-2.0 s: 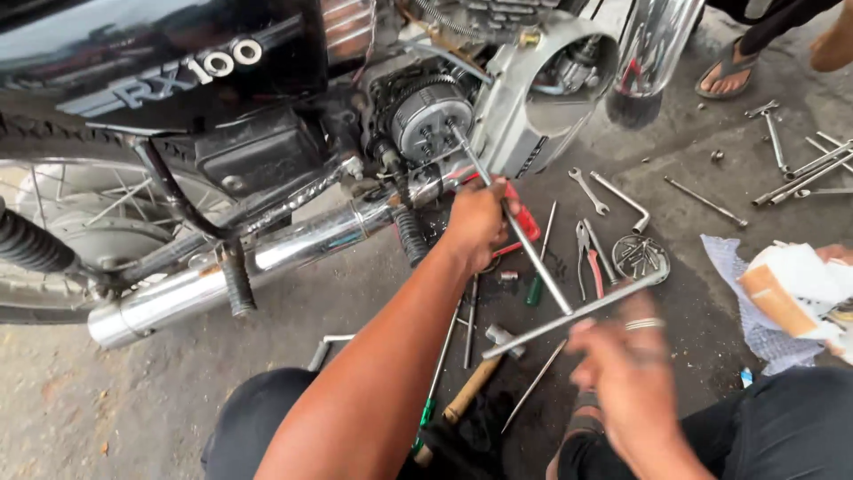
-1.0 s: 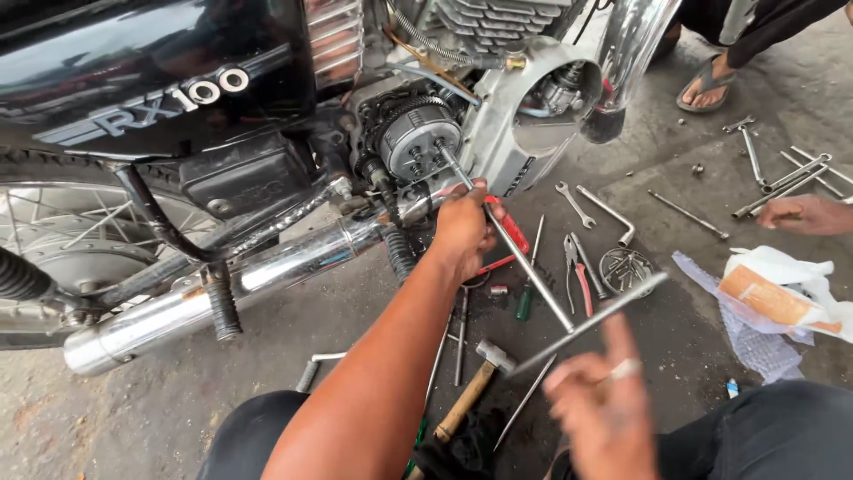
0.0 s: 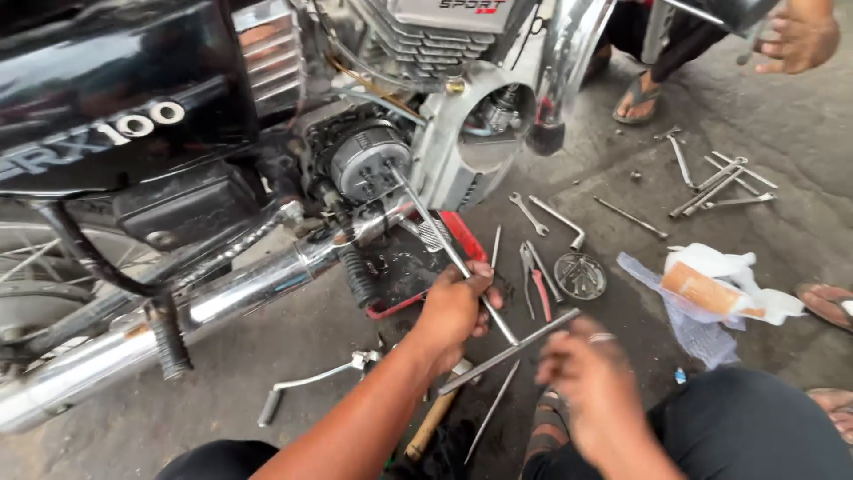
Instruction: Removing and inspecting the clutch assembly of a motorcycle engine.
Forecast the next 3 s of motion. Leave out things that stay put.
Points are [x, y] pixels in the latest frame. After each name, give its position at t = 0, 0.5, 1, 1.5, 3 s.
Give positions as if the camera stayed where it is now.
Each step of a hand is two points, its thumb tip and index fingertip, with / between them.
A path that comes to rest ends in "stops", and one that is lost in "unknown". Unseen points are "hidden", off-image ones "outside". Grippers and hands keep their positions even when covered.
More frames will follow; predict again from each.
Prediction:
T-handle socket wrench: [461, 267] [445, 274] [453, 272] [433, 280] [389, 296]
left hand: [487, 275]/[489, 273] [467, 267]/[470, 267] [462, 262]/[466, 254] [448, 286]/[450, 280] [416, 303]/[415, 299]
right hand: [568, 349]/[596, 320] [535, 378]/[542, 348] [451, 218]/[452, 208] [387, 171]/[389, 179] [593, 237]/[591, 240]

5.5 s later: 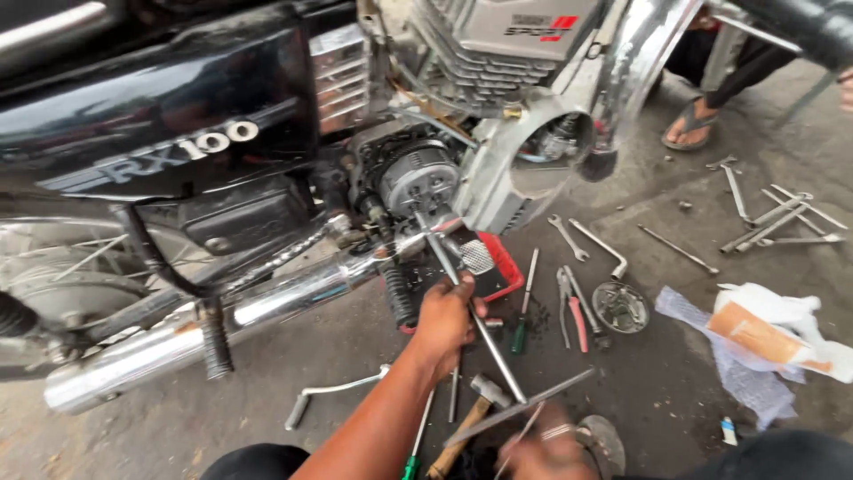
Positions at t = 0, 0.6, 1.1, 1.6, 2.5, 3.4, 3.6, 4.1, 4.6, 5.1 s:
T-handle socket wrench: [475, 317] [475, 321] [470, 324] [453, 317] [445, 327] [458, 296] [459, 290] [459, 307] [469, 298] [484, 291]
clutch bolt with spring: [416, 209] [426, 214] [425, 205] [431, 217] [430, 209] [618, 309] [615, 301] hidden hidden hidden
left hand: [472, 272]/[480, 277] [465, 271]/[475, 276] [466, 283]/[480, 299] [461, 305]/[465, 325] [454, 309]/[455, 326] [472, 292]/[478, 307] [474, 282]/[481, 297] [455, 260]/[471, 273] [455, 250]/[473, 259] [518, 310]/[523, 313]

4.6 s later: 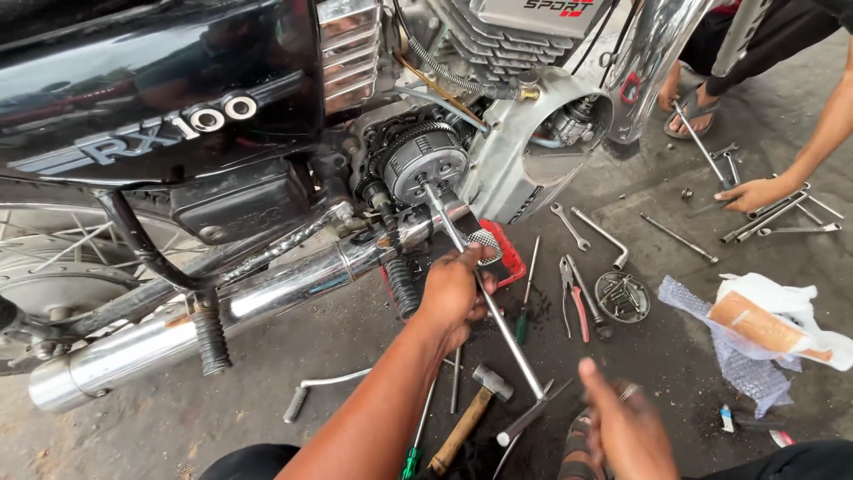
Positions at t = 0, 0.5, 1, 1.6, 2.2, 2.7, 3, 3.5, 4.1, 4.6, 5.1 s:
T-handle socket wrench: [489, 299] [507, 292] [495, 293] [484, 287] [499, 300] [503, 312] [496, 298] [496, 314] [485, 319] [479, 323] [483, 336]
clutch bolt with spring: [424, 179] [429, 176] [426, 182] [416, 180] [432, 184] [431, 183] [431, 182] [440, 181] [442, 187] [443, 193] [646, 276]
left hand: [474, 247]/[492, 257] [545, 312]/[547, 315] [525, 298]/[533, 298] [508, 288]/[517, 287] [506, 278]/[513, 282] [491, 269]/[502, 277] [500, 264]/[512, 275] [506, 296]/[516, 306] [493, 323]/[498, 329] [491, 324]/[492, 332] [492, 328]/[485, 334]
right hand: [583, 368]/[582, 400] [562, 372]/[574, 357] [577, 401]/[570, 381] [507, 466]/[512, 402] [546, 431]/[558, 393] [571, 473]/[558, 455] [469, 209]/[468, 211] [433, 179]/[436, 180] [431, 177]/[433, 186] [437, 192]/[439, 197] [638, 286]/[642, 283]

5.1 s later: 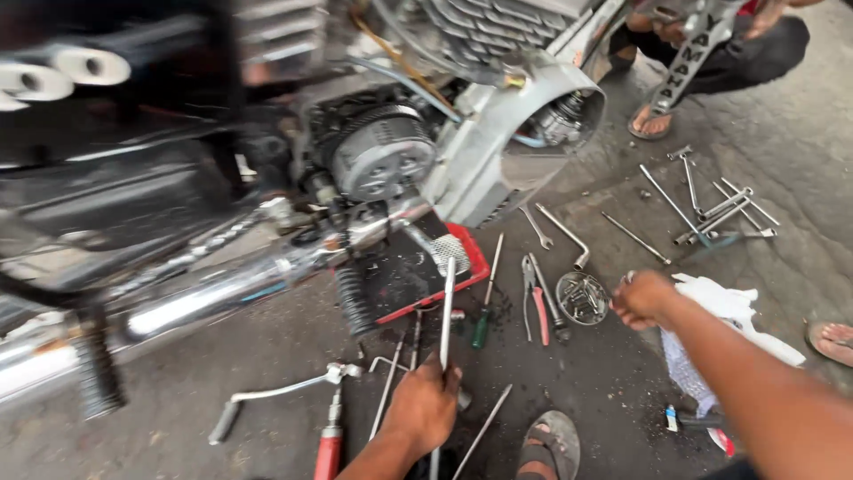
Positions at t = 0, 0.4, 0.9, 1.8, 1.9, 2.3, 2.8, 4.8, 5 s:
T-handle socket wrench: [443, 373] [432, 368] [438, 335] [474, 342] [477, 340] [486, 349] [478, 315] [490, 352] [480, 343]
clutch bolt with spring: [618, 296] [585, 309] hidden hidden hidden hidden hidden hidden hidden
clutch bolt with spring: [404, 180] [404, 180] [405, 185] [409, 194] [408, 191] [407, 186] [406, 179] hidden [416, 195]
left hand: [454, 366]/[445, 369] [456, 383]/[452, 381] [466, 344]/[468, 347] [485, 306]/[488, 312] [485, 304]/[489, 311] [490, 299]/[495, 304] [516, 335]/[524, 331] [485, 306]/[490, 315] [484, 301]/[498, 313]
right hand: [610, 305]/[613, 302] [583, 306]/[587, 314] [596, 286]/[601, 288] [592, 427]/[571, 425] [604, 418]/[579, 423] [611, 411]/[580, 421] [513, 438]/[517, 393] unknown

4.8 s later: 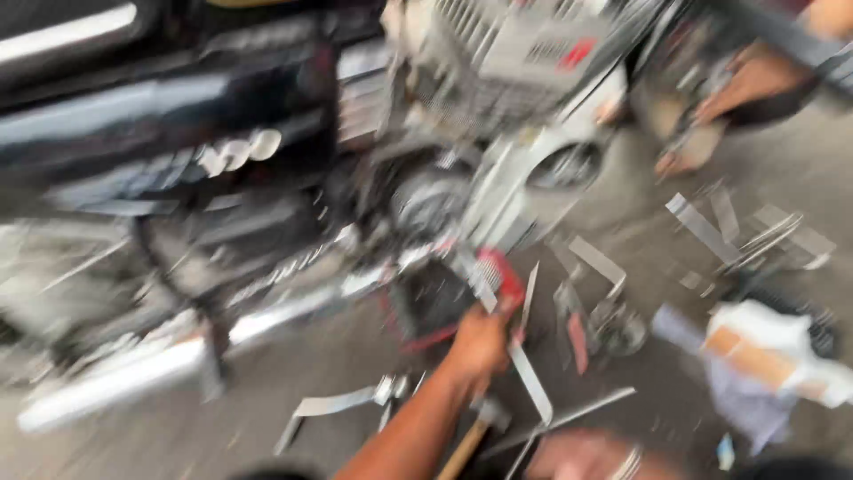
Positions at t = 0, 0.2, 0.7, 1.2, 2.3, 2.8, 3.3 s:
T-handle socket wrench: [507, 336] [497, 328] [482, 321] [479, 402] [459, 447] [449, 436] [449, 436]
clutch bolt with spring: hidden [442, 219] [443, 217] [453, 224] [611, 317] hidden hidden
left hand: [498, 297]/[504, 306] [497, 292]/[510, 303] [493, 308]/[500, 314] [480, 392]/[469, 400] [467, 446]/[464, 436] [470, 319]/[461, 307] [413, 220]/[374, 209]

